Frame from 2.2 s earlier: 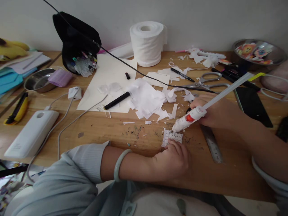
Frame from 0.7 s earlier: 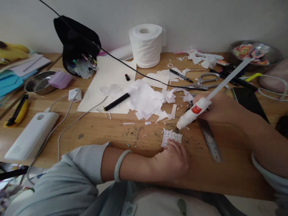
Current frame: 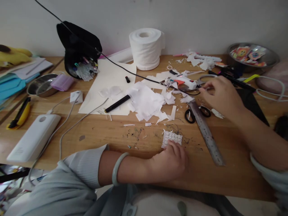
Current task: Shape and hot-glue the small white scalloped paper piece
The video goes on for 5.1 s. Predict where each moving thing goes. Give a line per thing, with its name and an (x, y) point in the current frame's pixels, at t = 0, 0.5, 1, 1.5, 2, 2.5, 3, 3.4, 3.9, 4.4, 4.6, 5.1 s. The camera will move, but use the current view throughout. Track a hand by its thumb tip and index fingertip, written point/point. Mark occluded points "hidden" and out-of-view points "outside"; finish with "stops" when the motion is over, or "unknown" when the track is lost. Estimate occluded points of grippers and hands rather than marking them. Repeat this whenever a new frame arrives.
steel ruler: (205, 131) (212, 120) (222, 104) (203, 101) (203, 103) stops
left hand: (180, 157)/(178, 148) (178, 158)/(178, 150) (180, 160)/(179, 154) (183, 163)/(181, 158) (183, 162)/(181, 156) (182, 159)/(181, 154) stops

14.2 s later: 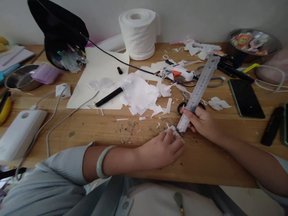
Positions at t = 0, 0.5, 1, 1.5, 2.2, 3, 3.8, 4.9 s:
steel ruler: (198, 94) (198, 94) (200, 94) (200, 94) (199, 94) (203, 91) (201, 91) (205, 87)

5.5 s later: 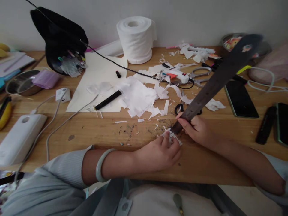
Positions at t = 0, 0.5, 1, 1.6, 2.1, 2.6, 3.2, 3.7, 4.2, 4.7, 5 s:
steel ruler: (214, 85) (207, 91) (204, 92) (196, 101) (195, 101) (195, 101) (199, 96) (208, 96) (210, 98) (215, 99) (209, 98)
small white scalloped paper piece: (171, 136) (171, 136) (171, 137) (171, 137) (171, 137) (168, 134) (165, 136) (165, 134) (164, 129) (165, 137) (166, 136)
left hand: (174, 154)/(175, 146) (175, 155)/(175, 146) (174, 154)/(175, 148) (165, 131)/(164, 135) (167, 127)/(163, 132) (162, 123)/(161, 129) (166, 149)/(162, 148) (165, 145)/(164, 141) (163, 135)/(161, 134) (165, 149)/(162, 146) (165, 148)/(163, 145)
right hand: (179, 119)/(175, 120) (180, 117)/(176, 117) (179, 116)/(177, 120) (188, 102)/(184, 108) (187, 102)/(184, 109) (186, 104)/(183, 109) (182, 109)/(179, 113) (179, 116)/(181, 113) (179, 115)/(182, 114) (182, 116)/(184, 116) (179, 121)/(181, 120)

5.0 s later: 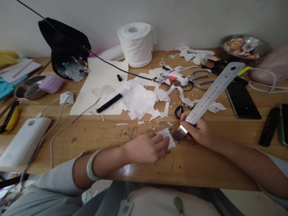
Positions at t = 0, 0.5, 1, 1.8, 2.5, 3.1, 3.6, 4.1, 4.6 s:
right hand: (179, 123)/(181, 122) (179, 124)/(181, 124) (179, 123)/(181, 123) (179, 123)/(180, 123) (179, 124)/(180, 124) (182, 117)/(184, 118) (181, 119)/(181, 119) (181, 118)/(182, 119) (180, 120)/(180, 120)

